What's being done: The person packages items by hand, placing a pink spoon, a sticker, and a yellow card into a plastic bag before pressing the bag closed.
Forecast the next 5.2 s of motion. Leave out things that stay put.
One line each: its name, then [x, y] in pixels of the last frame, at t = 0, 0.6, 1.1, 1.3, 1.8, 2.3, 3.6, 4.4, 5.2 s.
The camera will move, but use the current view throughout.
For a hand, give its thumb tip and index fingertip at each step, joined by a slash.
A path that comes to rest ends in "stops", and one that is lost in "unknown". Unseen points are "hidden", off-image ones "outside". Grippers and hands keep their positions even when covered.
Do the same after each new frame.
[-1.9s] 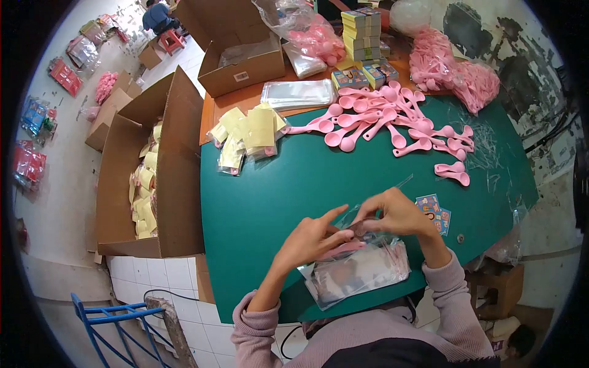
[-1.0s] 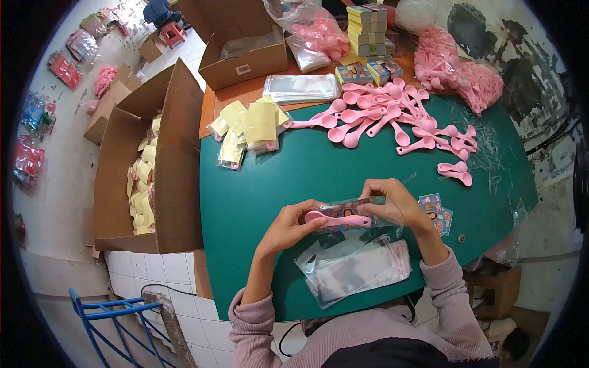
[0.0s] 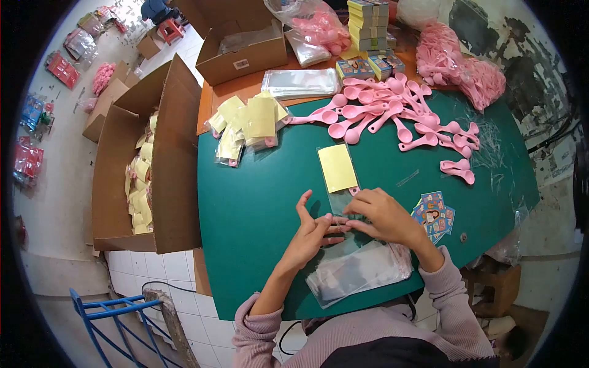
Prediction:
clear plastic bag: [340, 179] [339, 178] [334, 184] [335, 185] [344, 184] [338, 178] [265, 143] stops
pink spoon: [353, 190] [354, 195] [343, 202] [348, 201] [355, 199] [354, 201] [283, 156] stops
yellow-backed sticker card: [337, 167] [337, 171] [333, 174] [334, 174] [340, 173] [338, 175] [263, 139] stops
pink spoon: [315, 119] [315, 119] [315, 119] [315, 119] [315, 119] [315, 119] [315, 115] [380, 186] [361, 212]
left hand: [326, 211]/[313, 196] [330, 214]/[322, 195] [324, 212]/[327, 200] [326, 212]/[335, 207] [337, 212]/[336, 201] [336, 208]/[331, 206] [345, 215]/[337, 193] [348, 215]/[344, 204] [351, 213]/[359, 225]
right hand: [351, 226]/[348, 213] [343, 234]/[344, 224] [438, 155]/[441, 153] [477, 130]/[476, 123] [363, 210]/[366, 202] [358, 197]/[362, 195] [319, 117]/[314, 111] [396, 176]/[396, 162] [379, 195]/[382, 182]

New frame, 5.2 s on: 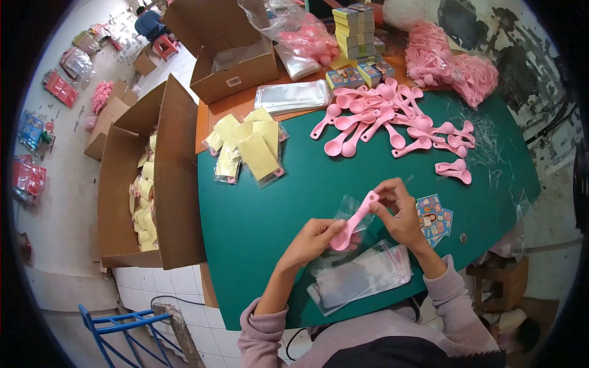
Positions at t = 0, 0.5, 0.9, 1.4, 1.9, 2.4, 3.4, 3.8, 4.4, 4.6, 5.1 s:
clear plastic bag: [346, 228] [341, 228] [343, 228] [347, 234] [343, 245] [341, 242] [339, 241] [335, 239] [335, 237] [334, 240] [334, 246]
pink spoon: [354, 222] [320, 254] [322, 254] [327, 258] [324, 259] [319, 256] [317, 255] [315, 254] [315, 252] [315, 255] [316, 261]
yellow-backed sticker card: [430, 218] [426, 219] [412, 189] [386, 207] [370, 232] [363, 220] [363, 217] [359, 213] [357, 210] [353, 224] [351, 229]
small stack of blue stickers: [435, 221] [424, 217] [410, 190] stops
thin clear plastic strip: [408, 179] [408, 179] [408, 179] [408, 179] [408, 179] [408, 179] [388, 172] hidden hidden hidden hidden
left hand: [346, 223]/[355, 234] [332, 213]/[348, 225] [335, 213]/[350, 225] [347, 222]/[358, 228] [347, 224]/[351, 234] [339, 220]/[345, 231] [337, 220]/[346, 225] [333, 218]/[341, 225] [335, 216]/[345, 215] [338, 222]/[347, 210] [341, 226]/[349, 228]
right hand: [371, 205]/[374, 192] [414, 245]/[428, 200] [418, 208]/[420, 170] [402, 229]/[390, 194] [401, 235]/[381, 228] [404, 172]/[395, 162] [392, 163]/[400, 160] [459, 122]/[459, 127] [369, 200]/[365, 188] [364, 211]/[366, 200] [356, 224]/[357, 217]

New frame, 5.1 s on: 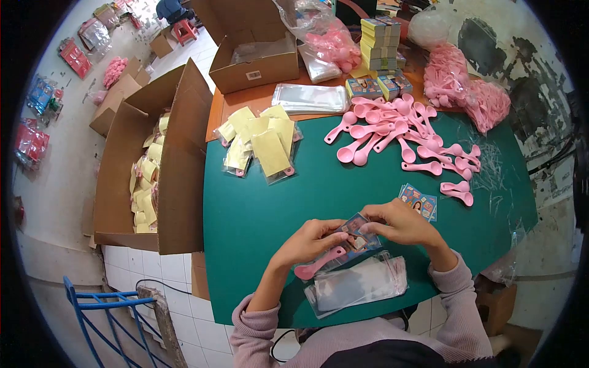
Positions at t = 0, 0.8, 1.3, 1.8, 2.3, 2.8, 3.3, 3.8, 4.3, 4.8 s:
clear plastic bag: [339, 250] [342, 251] [344, 252] [338, 234] [351, 221] [344, 192] [343, 196] [342, 204] [338, 207] [346, 208]
pink spoon: [318, 263] [327, 263] [326, 263] [328, 243] [342, 230] [355, 211] [353, 216] [352, 220] [347, 217] [357, 214]
yellow-backed sticker card: [358, 236] [357, 243] [357, 245] [334, 229] [343, 217] [342, 182] [344, 186] stops
left hand: [347, 232]/[354, 235] [351, 234]/[353, 203] [352, 236]/[346, 195] [322, 235]/[320, 221] [325, 230]/[323, 204] [330, 218]/[347, 217] [332, 233]/[319, 202] [331, 227]/[319, 196] [329, 224]/[333, 207] [331, 230]/[338, 219]
right hand: [363, 231]/[363, 225] [363, 237]/[363, 231] [361, 237]/[352, 231] [359, 227]/[356, 217] [361, 224]/[365, 222] [351, 221]/[352, 205] [340, 245]/[342, 233] [341, 258]/[344, 251] [465, 174]/[464, 173] [358, 226]/[360, 216]

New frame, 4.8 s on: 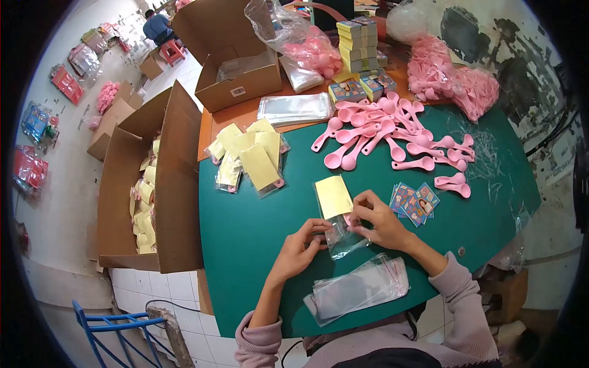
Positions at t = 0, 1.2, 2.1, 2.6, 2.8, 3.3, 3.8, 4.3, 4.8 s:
clear plastic bag: [339, 214] [330, 206] [263, 152] stops
pink spoon: [349, 219] [347, 225] [284, 164] stops
yellow-backed sticker card: [333, 197] [329, 202] [261, 150] stops
clear plastic bag: hidden hidden [367, 285] [357, 284] [353, 274] [359, 274] [353, 239] [352, 245] [354, 246]
pink spoon: hidden hidden hidden [369, 168] [380, 212] [392, 225] [386, 240] [375, 233] [343, 259]
left hand: [323, 237]/[330, 226] [327, 233]/[322, 225] [371, 265]/[369, 249] [367, 271]/[366, 253] [357, 257]/[350, 249] [360, 259]/[356, 247] [335, 237]/[337, 230] [348, 245]/[349, 228] [345, 235]/[357, 240]
right hand: [351, 231]/[352, 221] [351, 218]/[351, 212] [395, 122]/[392, 116] [388, 161]/[383, 156] [400, 202]/[396, 193] [409, 207]/[410, 196] [396, 221]/[396, 213] [392, 218]/[402, 204] [392, 268]/[365, 250]

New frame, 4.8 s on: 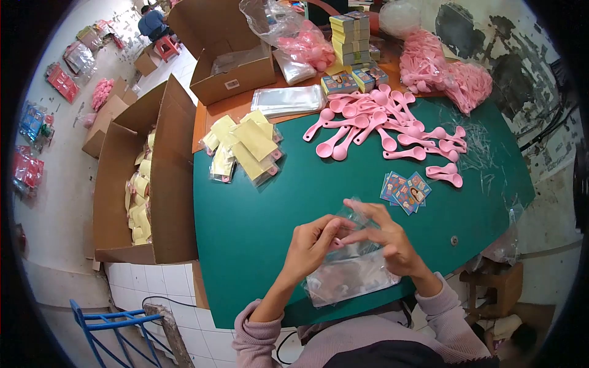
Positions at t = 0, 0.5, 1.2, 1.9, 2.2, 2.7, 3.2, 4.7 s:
clear plastic bag: [345, 230] [334, 220] [353, 240] [338, 210] [341, 211] [319, 191] [320, 190] [323, 199]
pink spoon: [335, 243] [322, 250] [345, 249] [334, 219] [337, 219] [331, 204] [333, 205] [334, 210]
yellow-backed sticker card: [416, 189] [412, 190] [370, 227] [332, 206] [334, 206] [318, 180] [319, 182] [320, 185]
left hand: [336, 220]/[349, 225] [327, 212]/[343, 217] [351, 230]/[354, 227] [310, 226]/[311, 199] [312, 222]/[312, 201] [311, 224]/[303, 205] [310, 226]/[304, 203] [318, 225]/[332, 227]
right hand: [382, 249]/[356, 234] [418, 194]/[414, 181] [364, 235]/[362, 221] [353, 204]/[357, 194] [353, 208]/[355, 202] [335, 233]/[332, 218] [322, 244]/[323, 235] [400, 192]/[399, 167]

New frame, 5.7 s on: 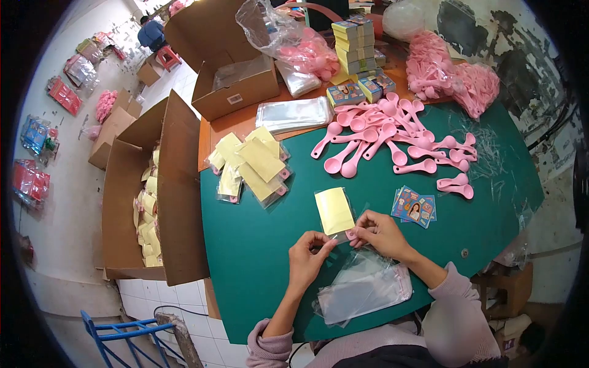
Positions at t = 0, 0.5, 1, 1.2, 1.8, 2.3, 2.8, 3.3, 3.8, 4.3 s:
clear plastic bag: [336, 214] [335, 214] [334, 215] [332, 217] [285, 195] [241, 138] stops
pink spoon: [351, 235] [350, 237] [349, 236] [343, 239] [299, 214] hidden hidden hidden hidden hidden
yellow-backed sticker card: [334, 211] [334, 211] [334, 211] [331, 213] [283, 191] [241, 135] stops
clear plastic bag: [364, 267] [364, 267] [364, 267] [364, 267] [364, 267] [369, 265] [363, 264] [359, 264] [358, 257] [342, 243]
pink spoon: [341, 157] [341, 157] [341, 157] [341, 157] [341, 157] [341, 157] [337, 167] [364, 221] [352, 250] [329, 268]
left hand: [335, 242]/[327, 242] [330, 239]/[325, 233] [329, 240]/[324, 223] [325, 240]/[321, 222] [272, 218]/[266, 195] [359, 254]/[352, 231] [355, 251]/[346, 244] [348, 244]/[339, 228] [350, 241]/[347, 227] [337, 234]/[352, 235]
right hand: [352, 231]/[356, 231] [354, 230]/[360, 220] [356, 225]/[358, 219] [361, 221]/[361, 215] [423, 217]/[413, 205] [419, 146]/[413, 137] [357, 166]/[348, 159] [383, 204]/[377, 193] [363, 228]/[361, 214] [372, 236]/[353, 238]

